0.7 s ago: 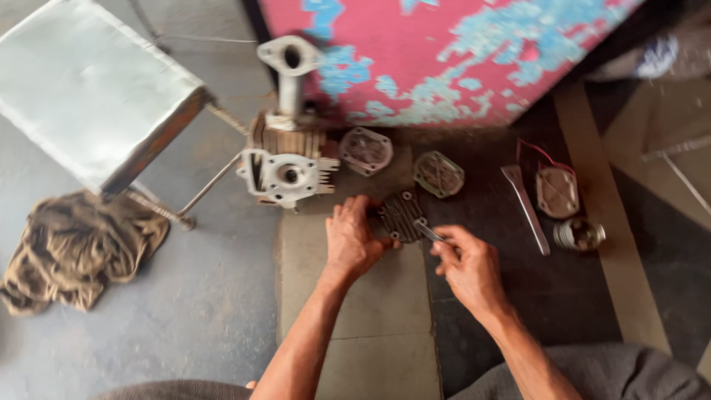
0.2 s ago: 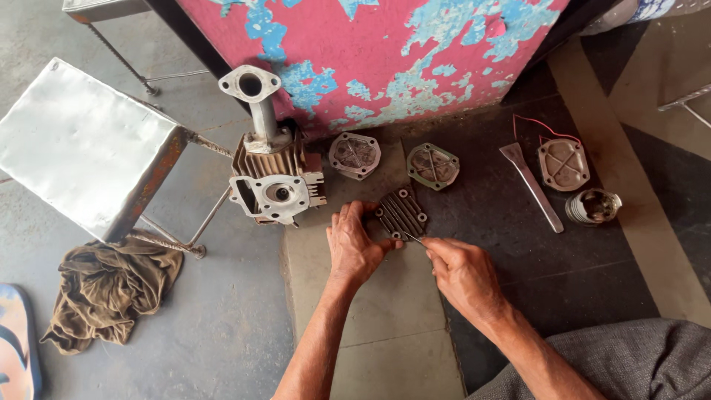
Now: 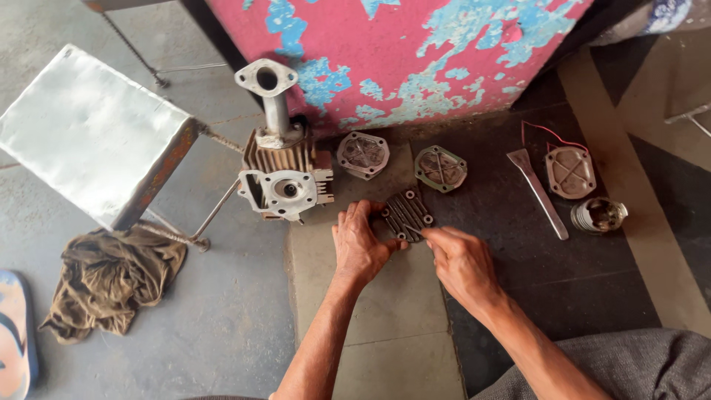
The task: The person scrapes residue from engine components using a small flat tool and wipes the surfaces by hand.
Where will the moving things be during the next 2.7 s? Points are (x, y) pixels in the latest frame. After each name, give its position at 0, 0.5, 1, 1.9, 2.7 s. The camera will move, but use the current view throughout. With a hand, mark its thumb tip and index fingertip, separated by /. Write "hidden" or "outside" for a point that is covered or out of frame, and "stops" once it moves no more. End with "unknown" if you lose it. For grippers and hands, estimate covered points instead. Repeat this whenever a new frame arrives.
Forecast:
small flat metal scraping tool: (414, 230) (406, 219) (413, 230) (409, 214) (407, 211)
right hand: (433, 240)/(424, 230) (418, 224)/(414, 215) (424, 239)/(420, 227) (421, 227)/(417, 215) (416, 229)/(415, 212)

